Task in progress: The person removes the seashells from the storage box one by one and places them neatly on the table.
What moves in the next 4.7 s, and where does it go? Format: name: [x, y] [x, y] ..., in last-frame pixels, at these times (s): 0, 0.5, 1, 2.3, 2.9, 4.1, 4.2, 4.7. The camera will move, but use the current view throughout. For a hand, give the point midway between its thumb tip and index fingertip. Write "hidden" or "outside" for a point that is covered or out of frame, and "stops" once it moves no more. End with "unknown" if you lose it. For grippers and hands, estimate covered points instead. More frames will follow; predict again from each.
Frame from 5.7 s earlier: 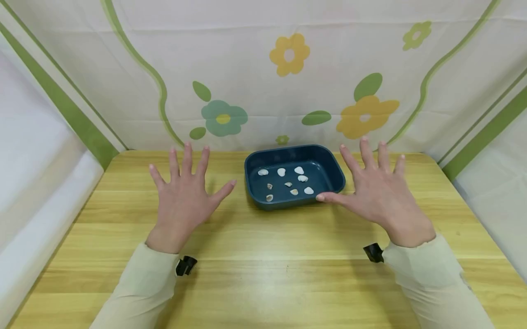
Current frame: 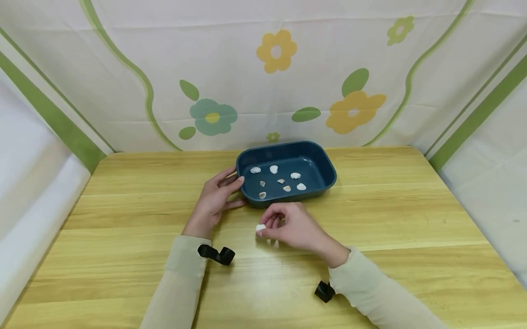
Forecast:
white seashell: [260, 228] [252, 229] [248, 225] [246, 222] [247, 222] stops
right hand: [258, 232] [251, 234] [246, 228] [245, 224] [245, 225] [249, 220] [253, 214] [276, 190]

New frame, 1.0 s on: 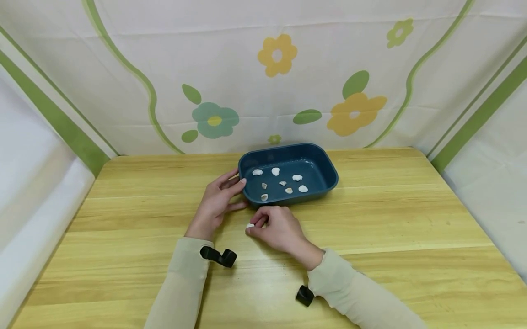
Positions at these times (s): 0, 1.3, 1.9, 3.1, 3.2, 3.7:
right hand: [248, 230] [247, 226] [247, 226] [251, 221] [255, 215] [278, 192]

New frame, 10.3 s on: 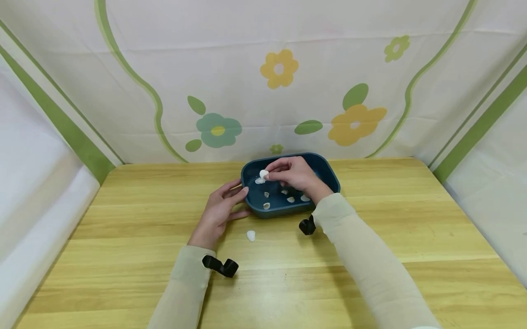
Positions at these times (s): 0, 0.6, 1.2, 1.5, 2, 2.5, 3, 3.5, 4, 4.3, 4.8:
white seashell: [263, 174] [264, 170] [269, 204] [276, 223] [280, 232] [282, 231] stops
right hand: [265, 174] [265, 169] [272, 206] [279, 225] [281, 235] [283, 234] [284, 232] [285, 231] stops

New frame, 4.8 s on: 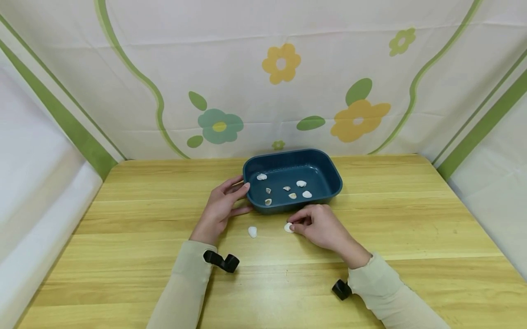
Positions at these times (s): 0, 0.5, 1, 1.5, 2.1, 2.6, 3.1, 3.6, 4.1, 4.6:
right hand: [290, 228] [290, 228] [301, 219] [302, 207] [275, 178] [261, 172] [264, 173] [262, 175] stops

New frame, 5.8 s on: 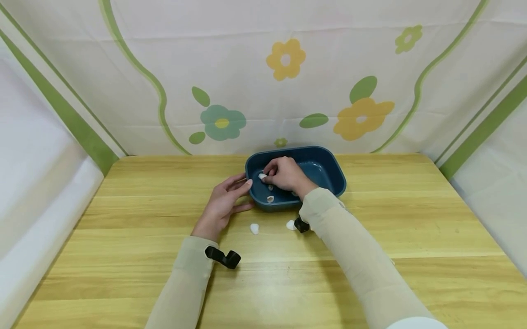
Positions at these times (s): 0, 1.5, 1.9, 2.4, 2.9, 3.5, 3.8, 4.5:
white seashell: [263, 176] [279, 159] [286, 169] [297, 196] [312, 209] [328, 224] stops
right hand: [262, 177] [280, 162] [288, 172] [299, 199] [299, 213] [328, 219] [330, 223] [330, 227]

